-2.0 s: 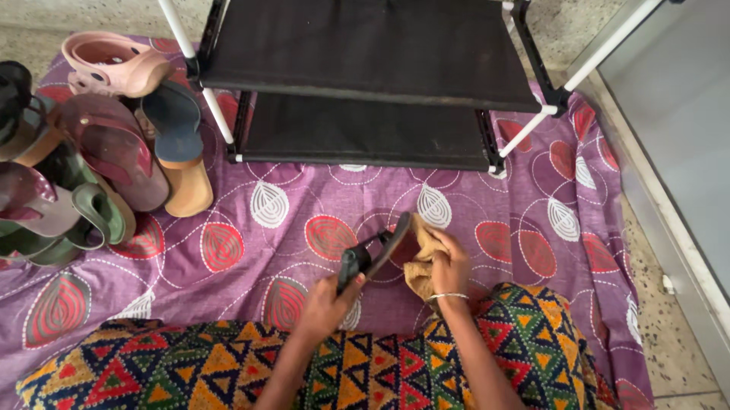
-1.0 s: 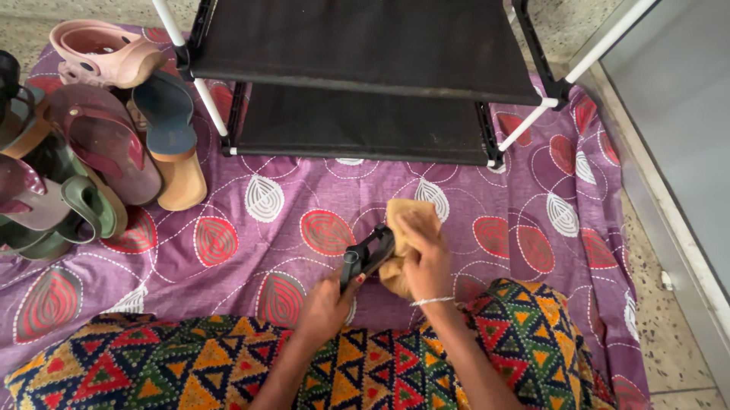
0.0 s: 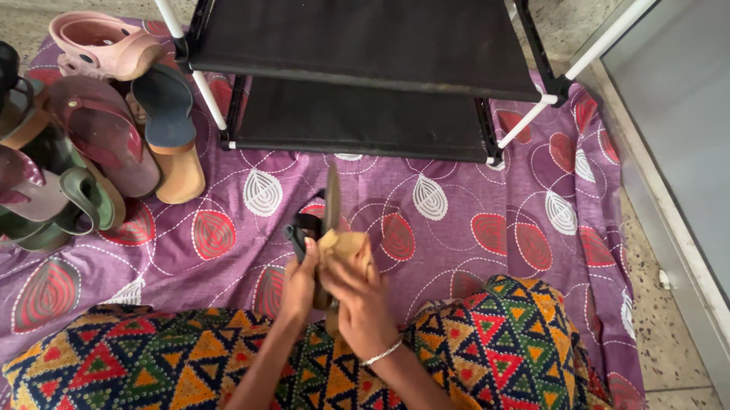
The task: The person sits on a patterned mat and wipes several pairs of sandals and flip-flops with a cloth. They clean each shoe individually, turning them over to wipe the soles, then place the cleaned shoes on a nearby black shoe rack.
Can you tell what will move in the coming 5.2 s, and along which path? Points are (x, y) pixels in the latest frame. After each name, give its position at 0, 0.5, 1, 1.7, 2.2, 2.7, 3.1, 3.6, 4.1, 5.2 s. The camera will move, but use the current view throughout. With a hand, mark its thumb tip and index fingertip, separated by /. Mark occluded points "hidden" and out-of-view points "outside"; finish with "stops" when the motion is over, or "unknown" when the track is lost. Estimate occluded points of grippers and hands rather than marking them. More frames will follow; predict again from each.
black strappy sandal: (322, 228) (302, 228) (299, 226) (353, 212) (363, 267) (342, 235) (325, 230) (314, 229) (324, 217) (376, 229)
tan wiping cloth: (347, 256) (353, 286) (331, 305) (352, 251) (419, 238) (360, 276) (375, 287) (340, 295) (375, 303) (338, 238)
left hand: (308, 242)/(329, 255) (297, 233)/(304, 227) (285, 234)/(293, 235) (321, 248)/(331, 243) (342, 264)/(344, 267) (308, 247)/(314, 244) (297, 243)/(305, 241) (285, 242)/(295, 237) (312, 246)/(311, 243) (350, 260)/(345, 244)
right hand: (344, 294)/(322, 266) (363, 303)/(350, 292) (351, 305)/(334, 298) (367, 286)/(344, 260) (426, 247)/(415, 226) (376, 275)/(367, 242) (392, 277)/(375, 258) (356, 297)/(342, 268) (394, 281)/(380, 264) (385, 242)/(366, 221)

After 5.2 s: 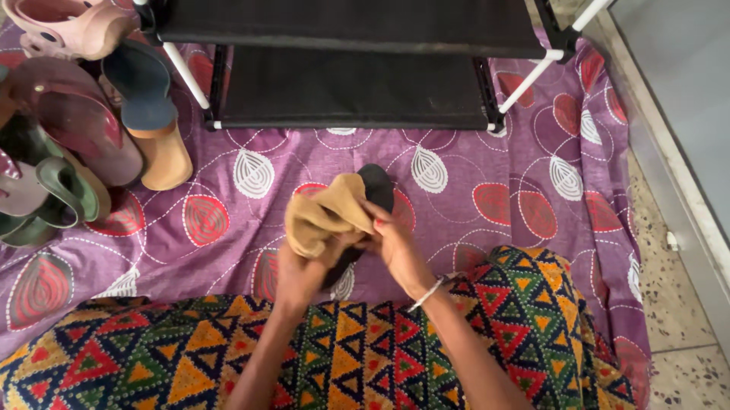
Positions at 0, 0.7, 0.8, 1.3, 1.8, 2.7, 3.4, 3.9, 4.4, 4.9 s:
black strappy sandal: (367, 205) (369, 184) (373, 183) (350, 219) (381, 228) (373, 222) (390, 222) (375, 221) (370, 217) (369, 215)
tan wiping cloth: (326, 216) (335, 199) (336, 194) (323, 193) (345, 188) (330, 191) (360, 199) (335, 188) (279, 179) (316, 183)
left hand: (340, 239)/(335, 222) (355, 239)/(335, 190) (357, 234)/(336, 193) (306, 237)/(322, 194) (335, 235)/(348, 195) (319, 231)/(328, 197) (360, 238)/(368, 207) (329, 234)/(336, 194) (287, 213)/(281, 184) (299, 222)/(314, 187)
right hand: (376, 219)/(356, 197) (327, 211)/(342, 177) (329, 212)/(343, 181) (346, 213)/(350, 186) (397, 206)/(412, 186) (379, 236)/(391, 204) stops

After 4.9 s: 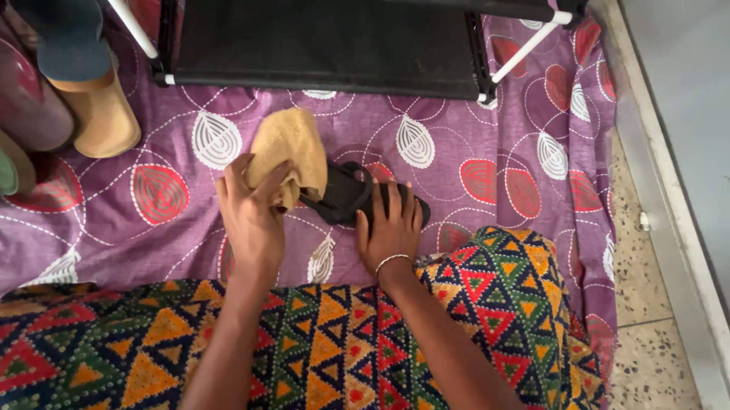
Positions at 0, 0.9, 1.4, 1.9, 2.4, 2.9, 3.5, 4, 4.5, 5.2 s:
black strappy sandal: (349, 194) (348, 199) (347, 194) (368, 195) (349, 199) (344, 195) (354, 199) (351, 197) (314, 202) (348, 201)
tan wiping cloth: (287, 155) (291, 163) (288, 164) (336, 176) (310, 166) (297, 155) (328, 156) (330, 168) (364, 187) (407, 184)
left hand: (267, 200)/(285, 160) (270, 213)/(286, 177) (284, 205)/(291, 170) (330, 223)/(340, 183) (301, 218)/(311, 175) (282, 195)/(295, 174) (323, 206)/(323, 191) (324, 248)/(336, 223) (317, 260)/(302, 197) (318, 218)/(314, 194)
right hand: (360, 213)/(377, 180) (345, 222)/(363, 186) (347, 220)/(363, 189) (355, 216)/(367, 184) (358, 218)/(366, 180) (362, 214)/(368, 180) (363, 214)/(370, 180) (335, 251)/(365, 178) (369, 216)/(383, 201) (417, 213)/(404, 169)

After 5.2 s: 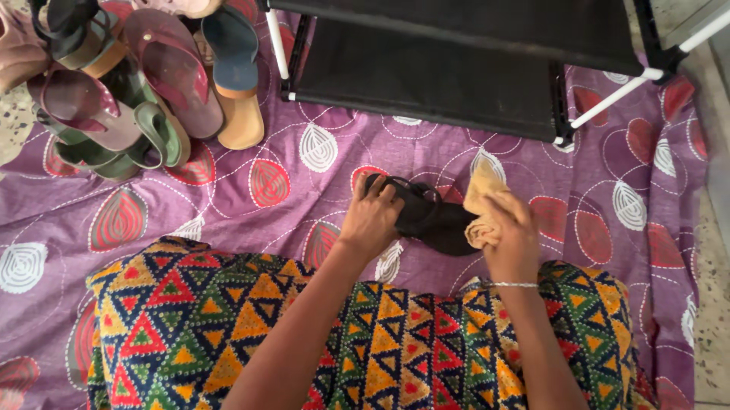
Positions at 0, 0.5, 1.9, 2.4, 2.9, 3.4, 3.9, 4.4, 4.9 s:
black strappy sandal: (424, 216) (424, 219) (411, 204) (405, 210) (407, 207) stops
tan wiping cloth: (485, 207) (500, 221) (472, 190) (444, 140) (443, 146) (494, 194) (464, 209) (458, 214) (461, 216)
left hand: (396, 228)/(396, 206) (399, 234)/(402, 197) (403, 252)/(403, 187) (399, 242)/(403, 229) (396, 239)/(402, 234) (403, 246)/(403, 235) (408, 245)/(414, 220) (415, 236)/(411, 216) (413, 228)/(404, 221)
right hand: (491, 235)/(484, 193) (503, 251)/(490, 225) (474, 223)/(469, 185) (438, 154)/(433, 139) (446, 164)/(436, 150) (498, 234)/(487, 199) (477, 248)/(460, 207) (432, 263)/(436, 219) (438, 232)/(432, 205)

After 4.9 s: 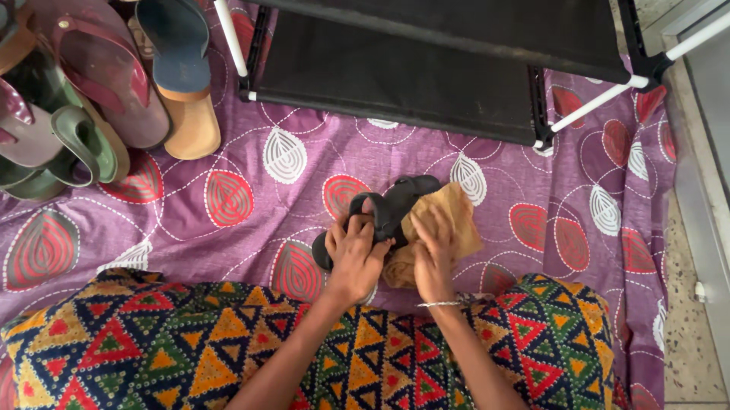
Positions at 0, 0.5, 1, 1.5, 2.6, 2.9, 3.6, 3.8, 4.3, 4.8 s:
black strappy sandal: (383, 216) (385, 215) (384, 214) (384, 217) (372, 223) (380, 219) (386, 219) (390, 229) (382, 228) (386, 212)
tan wiping cloth: (439, 230) (445, 227) (446, 231) (449, 234) (418, 204) (460, 214) (497, 282) stops
left hand: (389, 243)/(379, 234) (387, 245)/(388, 244) (388, 249)/(383, 239) (385, 252)/(385, 247) (379, 241)/(369, 231) (378, 241)/(366, 232) (357, 237)/(330, 222) (348, 245)/(338, 235) (361, 257)/(354, 256) (366, 246)/(356, 227)
right hand: (414, 245)/(408, 216) (432, 224)/(431, 225) (403, 246)/(399, 225) (425, 231)/(424, 228) (415, 238)/(395, 209) (453, 238)/(451, 199) (393, 267)/(405, 235) (366, 284)/(405, 238) (354, 301)/(390, 246) (373, 308)/(385, 271)

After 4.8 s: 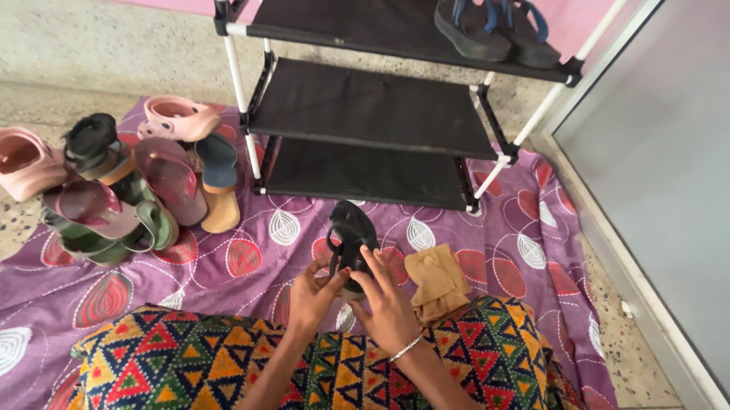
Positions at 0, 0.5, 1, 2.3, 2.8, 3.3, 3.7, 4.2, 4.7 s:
black strappy sandal: (352, 244) (379, 171) (430, 48) (416, 10) (415, 6) (417, 3) (418, 0) (418, 4) (425, 10)
black flip-flop with blue straps: (526, 33) (526, 33) (526, 33) (526, 33) (526, 33) (526, 33) (515, 22) (515, 29) (524, 32)
left hand: (344, 272)/(337, 265) (376, 205)/(362, 191) (418, 116)/(403, 99) (418, 32)/(412, 43) (409, 39)/(403, 25) (432, 43)/(398, 14) (432, 44)/(420, 17) (437, 45)/(423, 38) (435, 46)/(426, 41)
right hand: (350, 306)/(353, 273) (393, 238)/(390, 215) (439, 143)/(437, 123) (430, 48)/(426, 34) (426, 64)/(423, 38) (448, 47)/(445, 23) (467, 39)/(477, 28) (480, 39)/(488, 26) (485, 39)/(495, 30)

